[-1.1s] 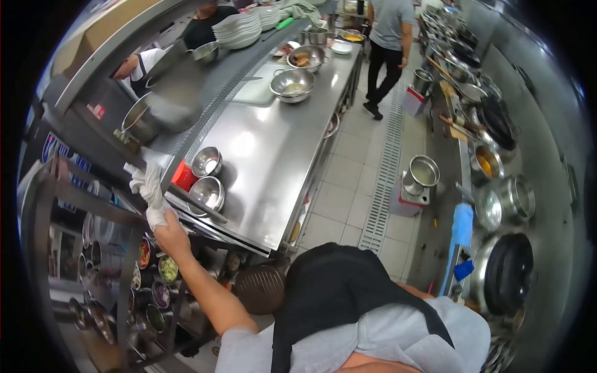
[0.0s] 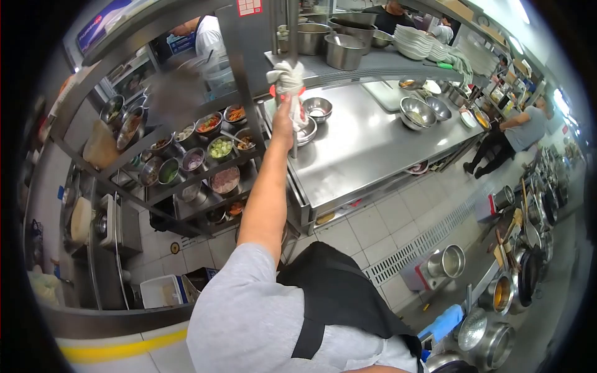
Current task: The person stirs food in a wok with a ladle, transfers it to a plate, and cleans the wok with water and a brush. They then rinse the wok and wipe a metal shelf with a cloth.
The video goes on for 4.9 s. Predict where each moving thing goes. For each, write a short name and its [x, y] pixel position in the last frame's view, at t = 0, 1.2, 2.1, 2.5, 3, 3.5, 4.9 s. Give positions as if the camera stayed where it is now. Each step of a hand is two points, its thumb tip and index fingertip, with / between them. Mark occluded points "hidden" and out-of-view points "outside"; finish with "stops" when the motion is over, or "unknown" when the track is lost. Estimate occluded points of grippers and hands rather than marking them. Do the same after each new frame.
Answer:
white cloth: [291, 91] [289, 93] [286, 102] [292, 120] [286, 102] [294, 103] [297, 110]
left hand: [287, 92]/[297, 103] [293, 112]/[291, 115] [287, 141]/[283, 125] [297, 189]/[300, 175] [287, 72]/[271, 53] [300, 63]/[289, 57] [290, 60]/[284, 65]
right hand: [371, 313]/[372, 312] [344, 297]/[343, 299] [334, 301]/[333, 303] [336, 300]/[335, 301] [334, 298]/[336, 300] [332, 299]/[334, 301] [341, 255]/[345, 260]

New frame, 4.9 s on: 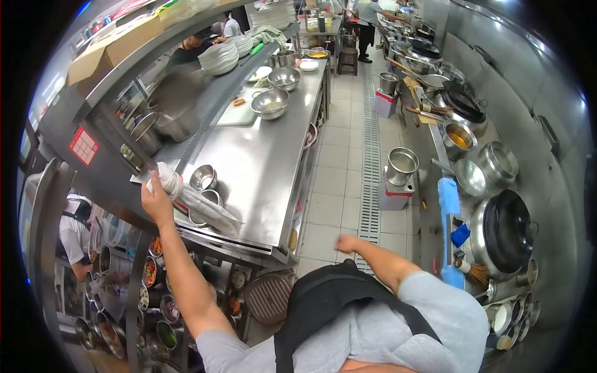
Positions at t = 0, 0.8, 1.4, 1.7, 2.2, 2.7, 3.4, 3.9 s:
white cloth: [191, 198] [175, 200] [190, 203] [193, 201] [198, 210] stops
left hand: [151, 168]/[150, 176] [130, 162]/[139, 172] [145, 162]/[143, 169] [147, 181]/[147, 184] [235, 243]/[238, 240] [251, 250]/[248, 235] [237, 267]/[225, 252] [246, 259]/[255, 249]
right hand: [332, 248]/[337, 247] [182, 214]/[181, 209] [203, 213]/[207, 213] [219, 220]/[221, 217] [249, 252]/[250, 252] [248, 240]/[245, 225] [250, 255]/[254, 258] [251, 275]/[248, 271]

